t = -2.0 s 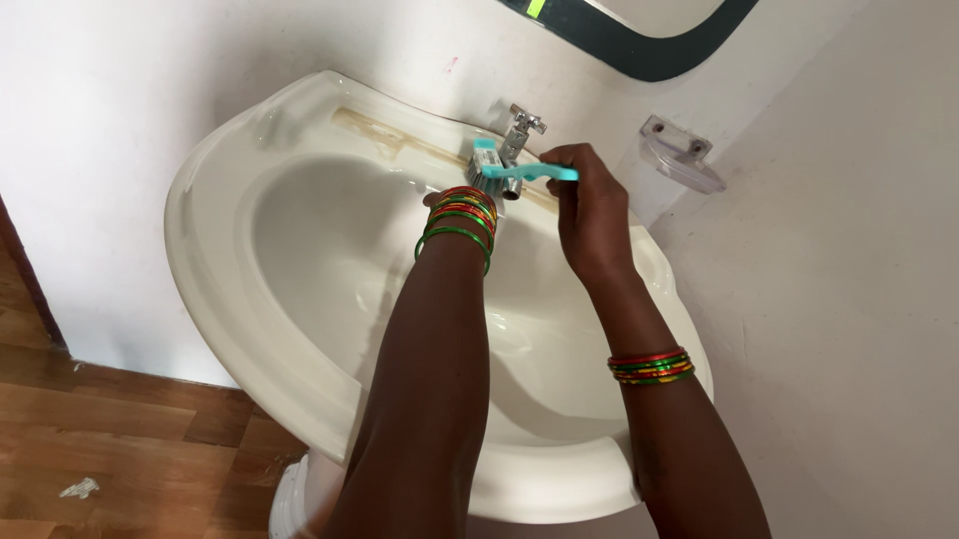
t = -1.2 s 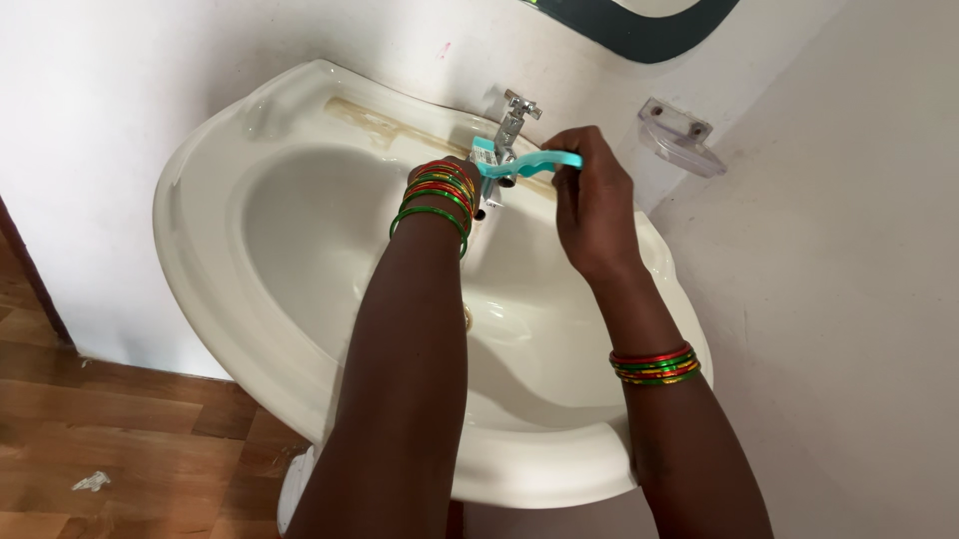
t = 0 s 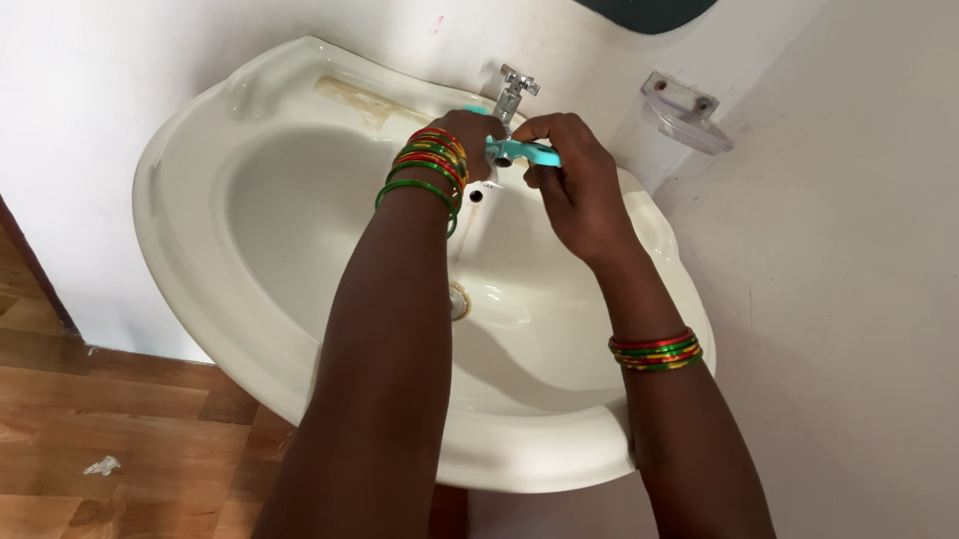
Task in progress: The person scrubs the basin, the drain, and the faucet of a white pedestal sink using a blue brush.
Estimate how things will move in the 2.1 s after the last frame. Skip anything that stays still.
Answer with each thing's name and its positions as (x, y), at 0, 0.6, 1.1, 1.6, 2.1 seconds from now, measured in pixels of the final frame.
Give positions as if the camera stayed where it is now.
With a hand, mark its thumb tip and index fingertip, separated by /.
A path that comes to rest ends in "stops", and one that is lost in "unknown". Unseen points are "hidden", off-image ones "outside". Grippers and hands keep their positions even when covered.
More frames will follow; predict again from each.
blue scrub brush: (517, 150) (550, 152) (630, 136) (611, 136) (616, 136)
left hand: (480, 167)/(483, 147) (470, 161)/(490, 147) (499, 76)/(497, 55) (507, 66)/(506, 64) (522, 65)/(513, 60)
right hand: (546, 164)/(526, 136) (587, 139)/(585, 132) (690, 109)/(691, 106) (650, 119)/(650, 114) (647, 120)/(649, 117)

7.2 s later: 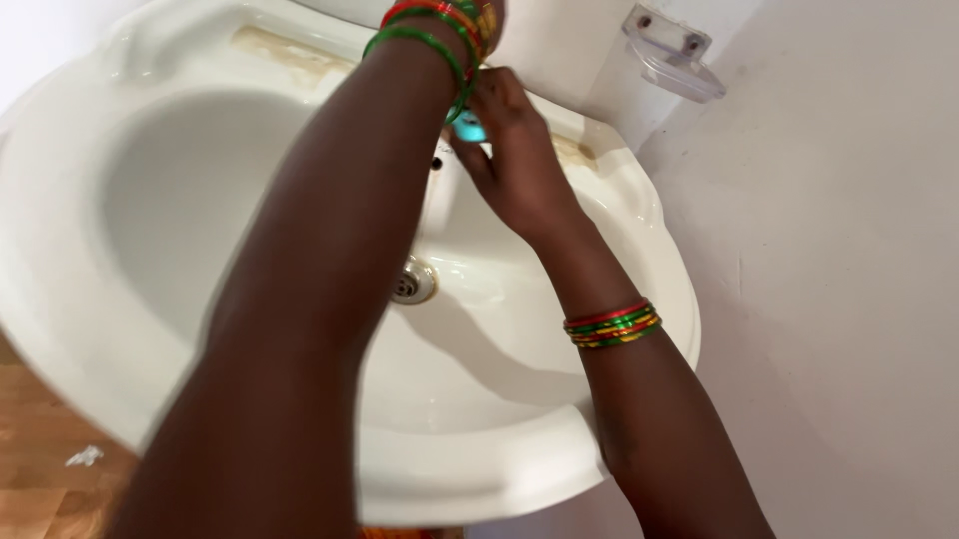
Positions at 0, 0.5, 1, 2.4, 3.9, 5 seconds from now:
blue scrub brush: (469, 127) (461, 120) (307, 72) (354, 87) (304, 97) (411, 107)
right hand: (459, 130)/(457, 96) (497, 127)/(506, 108) (341, 65)/(350, 51) (376, 113)/(359, 80) (354, 136)/(345, 105) (480, 123)/(461, 106)

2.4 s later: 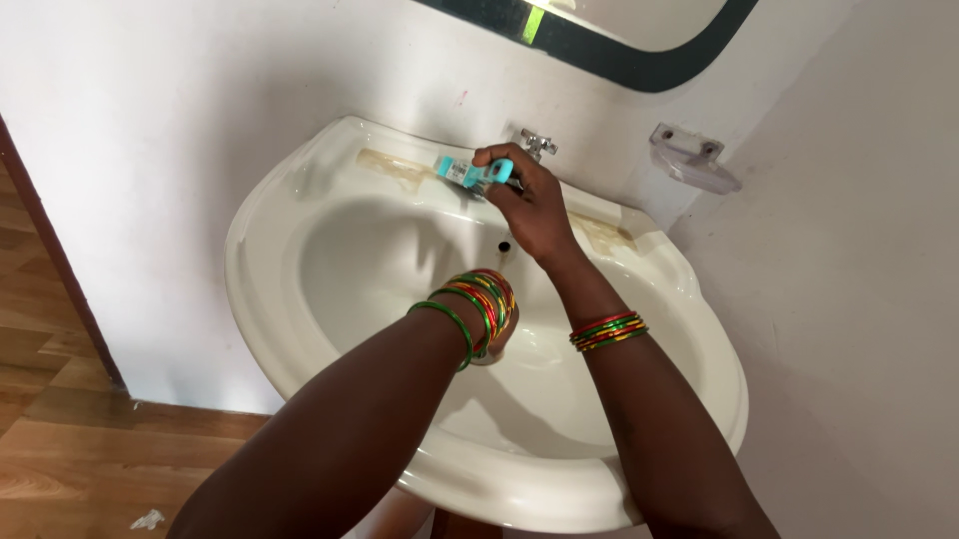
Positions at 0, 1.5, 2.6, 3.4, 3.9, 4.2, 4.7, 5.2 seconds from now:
blue scrub brush: (479, 174) (437, 178) (509, 185) (518, 167) (522, 171) (472, 178) (474, 178) (506, 177)
left hand: (493, 339)/(499, 320) (443, 312)/(451, 277) (443, 306)/(451, 273) (439, 271)/(451, 215) (413, 276)/(418, 206) (398, 290)/(409, 215) (394, 296)/(406, 221) (413, 291)/(413, 224)
right hand: (493, 191)/(484, 169) (469, 206)/(464, 184) (561, 198)/(547, 186) (553, 178)/(559, 160) (537, 181)/(552, 179) (507, 184)/(517, 183) (501, 186)/(518, 192) (508, 192)/(528, 187)

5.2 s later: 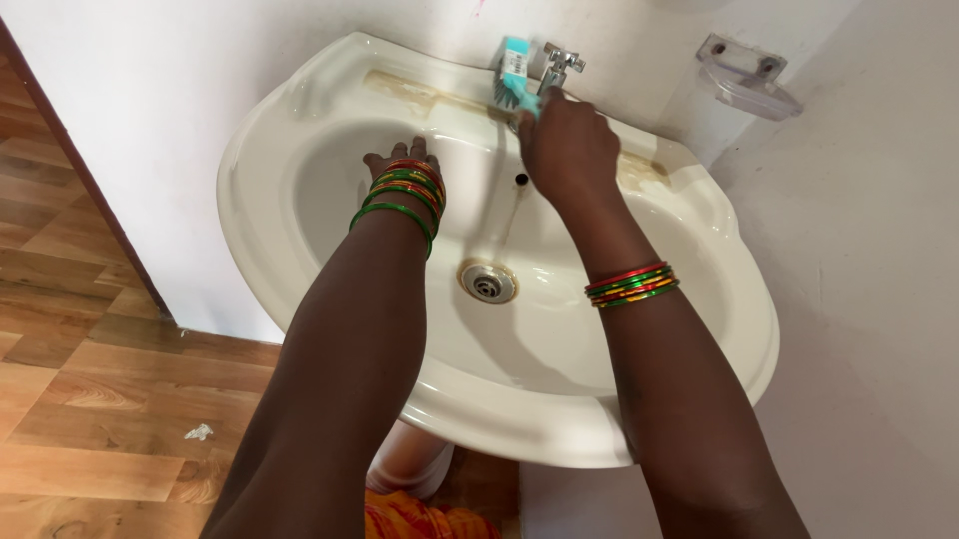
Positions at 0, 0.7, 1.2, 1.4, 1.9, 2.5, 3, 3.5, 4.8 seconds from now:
blue scrub brush: (524, 97) (468, 93) (468, 92) (403, 91) (409, 89) (407, 91) (422, 93) (422, 96) (456, 93)
left hand: (426, 227)/(427, 156) (429, 211)/(435, 158) (433, 216)/(425, 151) (438, 206)/(424, 149) (440, 217)/(424, 158) (440, 221)/(428, 164) (440, 223)/(430, 173) stops
right hand: (526, 115)/(549, 109) (490, 121)/(505, 108) (494, 123)/(509, 119) (445, 127)/(459, 118) (456, 125)/(467, 116) (450, 127)/(461, 115) (475, 117)/(475, 109) (496, 124)/(486, 112) (509, 127)/(504, 93)

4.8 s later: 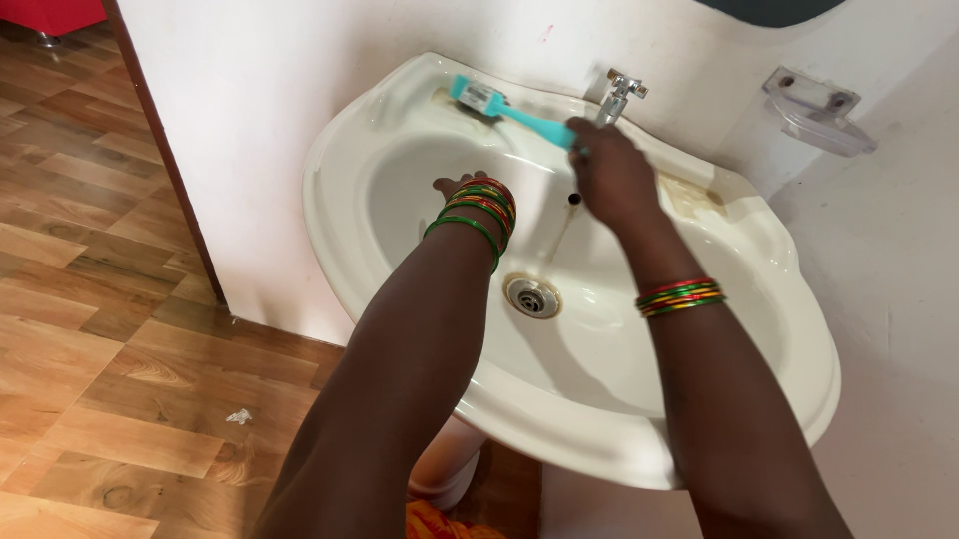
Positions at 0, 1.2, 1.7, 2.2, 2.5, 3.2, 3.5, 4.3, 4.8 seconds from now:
blue scrub brush: (529, 121) (528, 125) (524, 131) (521, 125) (517, 123) (503, 117) (502, 134) (490, 127) (458, 121)
left hand: (496, 247)/(494, 199) (484, 236)/(473, 181) (487, 235)/(471, 182) (485, 240)/(471, 185) stops
right hand: (577, 155)/(575, 123) (581, 160)/(577, 127) (603, 154)/(588, 127) (608, 144)/(595, 125) (594, 142)/(588, 117) (569, 129)/(570, 106) (582, 139)/(577, 111) (569, 132)/(563, 105) (520, 140)/(524, 105)

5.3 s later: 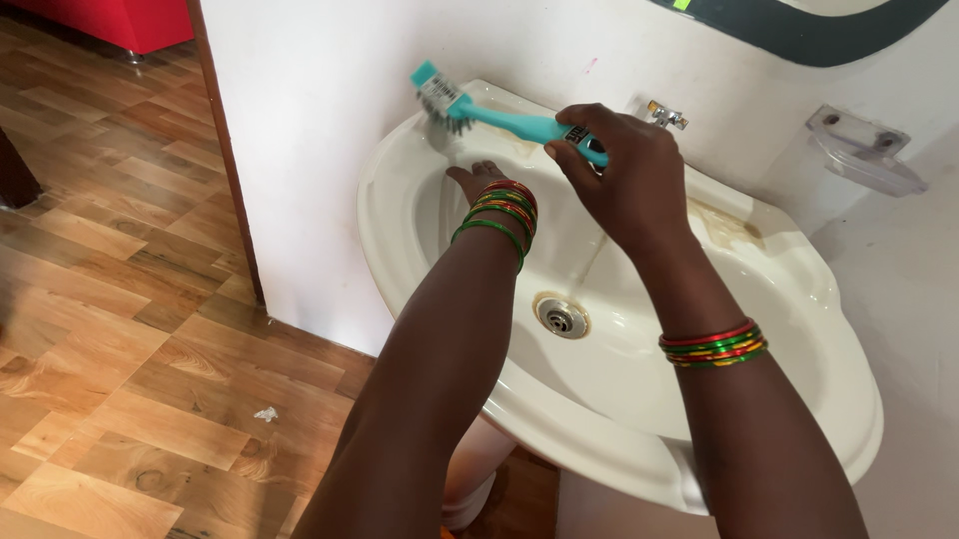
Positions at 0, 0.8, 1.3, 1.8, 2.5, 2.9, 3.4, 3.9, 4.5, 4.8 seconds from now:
blue scrub brush: (511, 123) (483, 135) (444, 135) (338, 82) (372, 90) (407, 82) (422, 70) (403, 50) (413, 56) (409, 46)
left hand: (519, 230)/(505, 181) (525, 224)/(509, 178) (578, 225)/(558, 196) (632, 191)/(598, 153) (557, 138)/(509, 103) (509, 166)/(480, 143) (487, 216)/(496, 144) (484, 163)/(434, 113) (468, 171)/(438, 136) (466, 179)/(448, 156)
right hand: (546, 146)/(561, 119) (531, 153)/(541, 128) (476, 147)/(470, 103) (312, 61)/(326, 42) (355, 81)/(358, 65) (431, 70)/(416, 61) (429, 52)/(421, 41) (410, 12)/(407, 4) (416, 30)/(408, 12) (403, 9)/(405, 1)

